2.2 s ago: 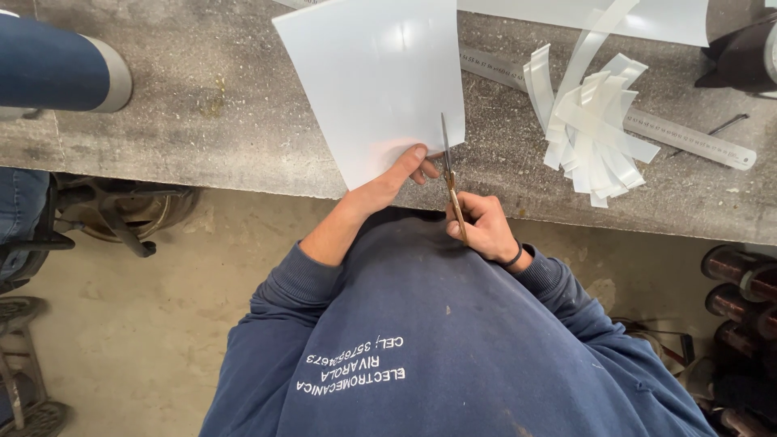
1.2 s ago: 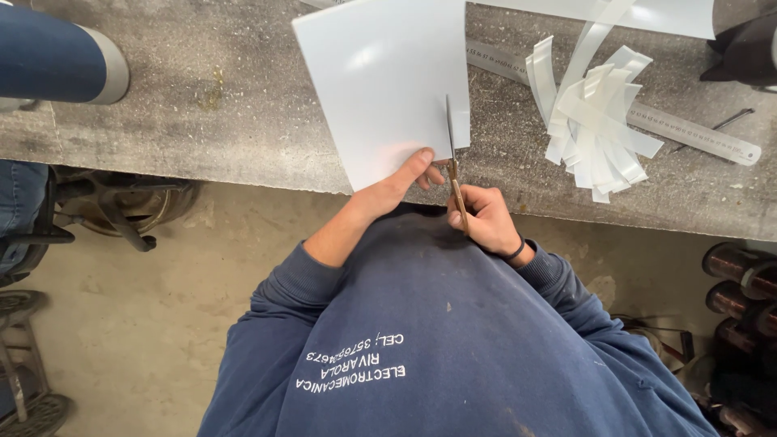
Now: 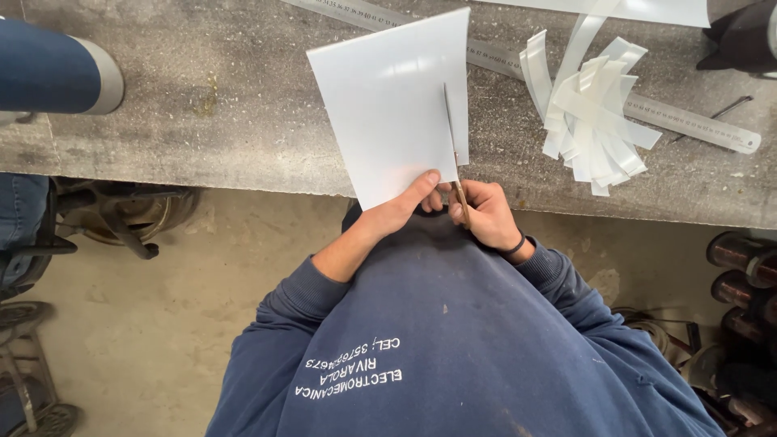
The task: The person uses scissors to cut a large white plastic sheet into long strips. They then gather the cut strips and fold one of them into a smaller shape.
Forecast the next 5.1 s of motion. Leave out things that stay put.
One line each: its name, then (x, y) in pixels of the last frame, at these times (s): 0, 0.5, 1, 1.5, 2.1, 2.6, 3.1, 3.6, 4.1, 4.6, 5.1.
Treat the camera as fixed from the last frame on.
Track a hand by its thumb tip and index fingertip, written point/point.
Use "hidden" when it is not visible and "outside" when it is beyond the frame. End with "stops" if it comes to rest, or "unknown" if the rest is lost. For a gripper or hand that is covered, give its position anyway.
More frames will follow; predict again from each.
metal scissors: (456, 168) (460, 160) (464, 149) (466, 151) (466, 154) (465, 154) (463, 151) (479, 143) (505, 62) (556, 105) (494, 120)
white plastic sheet: (395, 109) (402, 116) (408, 136) (410, 136) (408, 136) (405, 146) (403, 141) (422, 156) (342, 107) (409, 98) (431, 120)
white plastic strip: hidden hidden hidden hidden hidden hidden (470, 109) (470, 109) (436, 99) (532, 102) (523, 98)
left hand: (438, 175)/(444, 203) (442, 184)/(446, 211) (449, 198)/(449, 230) (452, 198)/(452, 231) (450, 201)/(453, 231) (450, 208)/(457, 233) (446, 199)/(459, 223) (455, 217)/(464, 231) (386, 166)/(373, 133) (424, 162)/(418, 169) (438, 183)/(444, 204)
right hand: (446, 207)/(453, 212) (448, 201)/(452, 206) (459, 191)/(457, 201) (460, 192)/(461, 204) (452, 194)/(456, 211) (456, 191)/(458, 204) (460, 190)/(457, 198) (468, 171)/(471, 186) (473, 75)/(439, 63) (501, 150)/(502, 127) (465, 158)/(474, 167)

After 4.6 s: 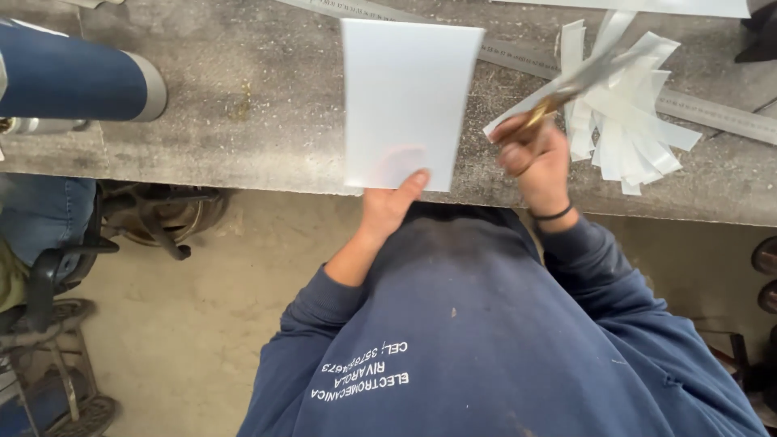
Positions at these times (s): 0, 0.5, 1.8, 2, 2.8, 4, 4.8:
metal scissors: (554, 101) (493, 119) (447, 183) (447, 181) (448, 180) (455, 177) (463, 165)
white plastic sheet: (404, 104) (429, 124) (385, 101) (386, 99) (380, 97) (400, 112) (416, 123)
left hand: (422, 166)/(418, 174) (439, 186)/(446, 206) (420, 157)/(433, 178) (422, 156)/(433, 178) (422, 155)/(431, 173) (438, 172)/(444, 201) (448, 189)/(450, 213)
right hand: (500, 150)/(501, 127) (465, 159)/(476, 168) (449, 233)/(445, 218) (446, 230)/(445, 218) (444, 229)/(447, 222) (446, 222)/(450, 219) (448, 213)/(454, 214)

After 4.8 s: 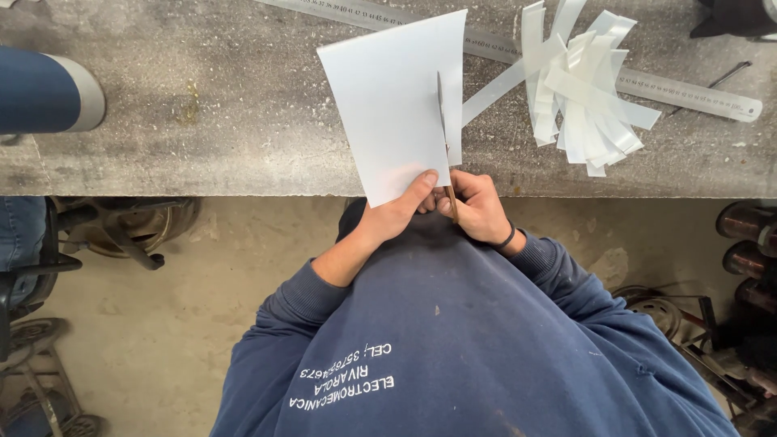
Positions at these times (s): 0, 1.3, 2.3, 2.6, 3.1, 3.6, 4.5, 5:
metal scissors: (447, 151) (455, 135) (454, 138) (454, 136) (454, 136) (453, 137) (453, 138) (426, 157)
white plastic sheet: (397, 107) (409, 131) (409, 133) (410, 131) (409, 131) (409, 131) (406, 130) (380, 157)
left hand: (432, 176)/(434, 201) (442, 192)/(443, 216) (444, 194)/(442, 218) (442, 194)/(441, 218) (442, 193)/(443, 216) (443, 196)/(447, 219) (442, 196)/(445, 219) (326, 108)/(328, 104)
right hand: (432, 201)/(438, 202) (448, 183)/(446, 189) (448, 179)/(458, 191) (449, 179)/(457, 191) (444, 181)/(445, 190) (448, 183)/(442, 191) (438, 187)/(443, 197) (426, 205)/(444, 206)

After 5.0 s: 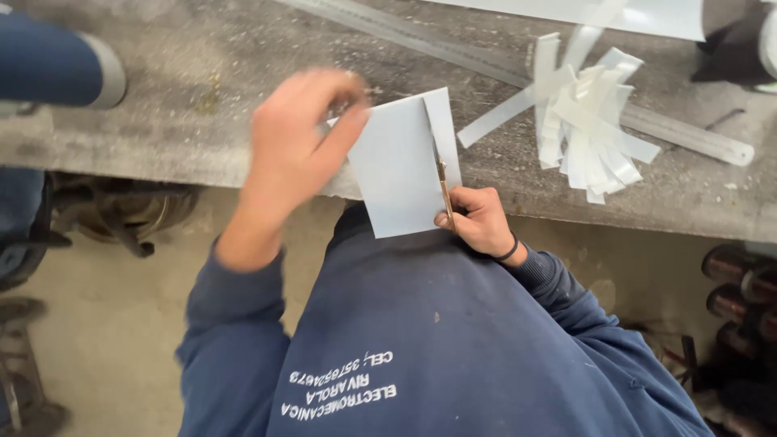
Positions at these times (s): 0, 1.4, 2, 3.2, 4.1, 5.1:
metal scissors: (441, 169) (458, 146) (541, 107) (470, 122) (443, 198) (435, 192)
white plastic sheet: (396, 164) (402, 181) (356, 139) (420, 126) (378, 106) (393, 121)
white plastic strip: hidden (445, 145) (493, 139) (504, 137) stops
left hand: (363, 106)/(363, 103) (407, 113)/(412, 118) (352, 110)/(343, 74) (414, 217)/(390, 181) (407, 153)/(421, 181) (418, 159)/(426, 184)
right hand: (435, 215)/(452, 218) (447, 185)/(453, 195) (543, 118)/(505, 110) (453, 168)/(458, 175) (447, 246)/(433, 223) (435, 245)/(433, 228)

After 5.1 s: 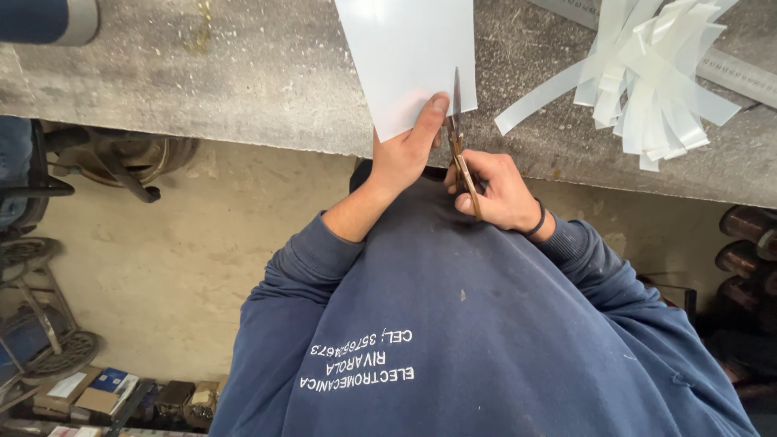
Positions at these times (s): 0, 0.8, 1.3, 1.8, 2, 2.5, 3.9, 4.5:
metal scissors: (455, 141) (461, 140) (461, 138) (456, 136) (455, 136) (453, 137) (473, 124) (478, 118)
white plastic sheet: (410, 49) (422, 47) (415, 46) (406, 43) (404, 43) (400, 46) (435, 61) (444, 76)
left hand: (439, 100)/(446, 131) (446, 106)/(452, 129) (444, 105)/(449, 136) (437, 102)/(446, 127) (435, 102)/(445, 128) (435, 103)/(446, 128) (466, 134)/(459, 170) (465, 154)/(472, 132)
right hand: (453, 205)/(448, 182) (454, 207)/(452, 187) (452, 208)/(454, 191) (452, 205)/(453, 190) (450, 203)/(453, 190) (447, 198)/(452, 189) (459, 184)/(466, 184) (465, 174)/(469, 178)

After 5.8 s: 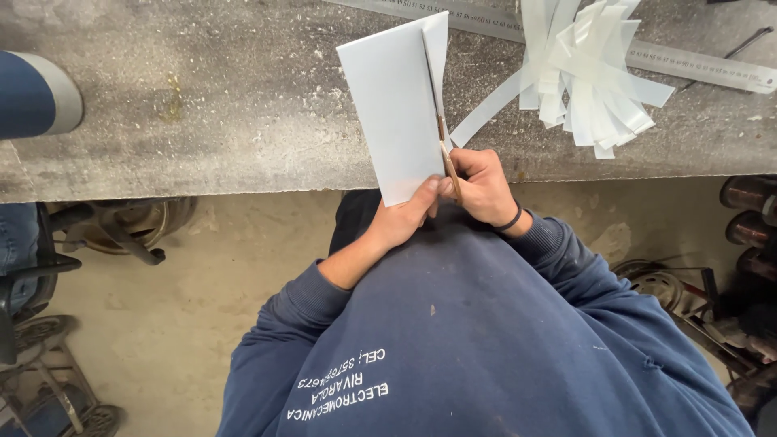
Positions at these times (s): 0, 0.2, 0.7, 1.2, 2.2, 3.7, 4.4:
metal scissors: (441, 125) (433, 137) (419, 159) (427, 150) (433, 114) (433, 109) (442, 150)
white plastic sheet: (401, 107) (393, 121) (376, 155) (397, 182) (306, 121) (378, 126) (345, 85)
white plastic strip: hidden hidden hidden (421, 99) (404, 34) hidden hidden
left hand: (435, 177)/(433, 215) (393, 244)/(396, 210) (349, 92)/(354, 109) (376, 111)/(386, 122) (384, 75)/(398, 33) (375, 154)/(329, 103) (381, 147)/(388, 168)
right hand: (426, 186)/(441, 191) (430, 198)/(441, 193) (424, 217)/(440, 205) (426, 206)/(436, 199) (427, 162)/(419, 158) (405, 158)/(409, 129) (442, 200)/(434, 180)

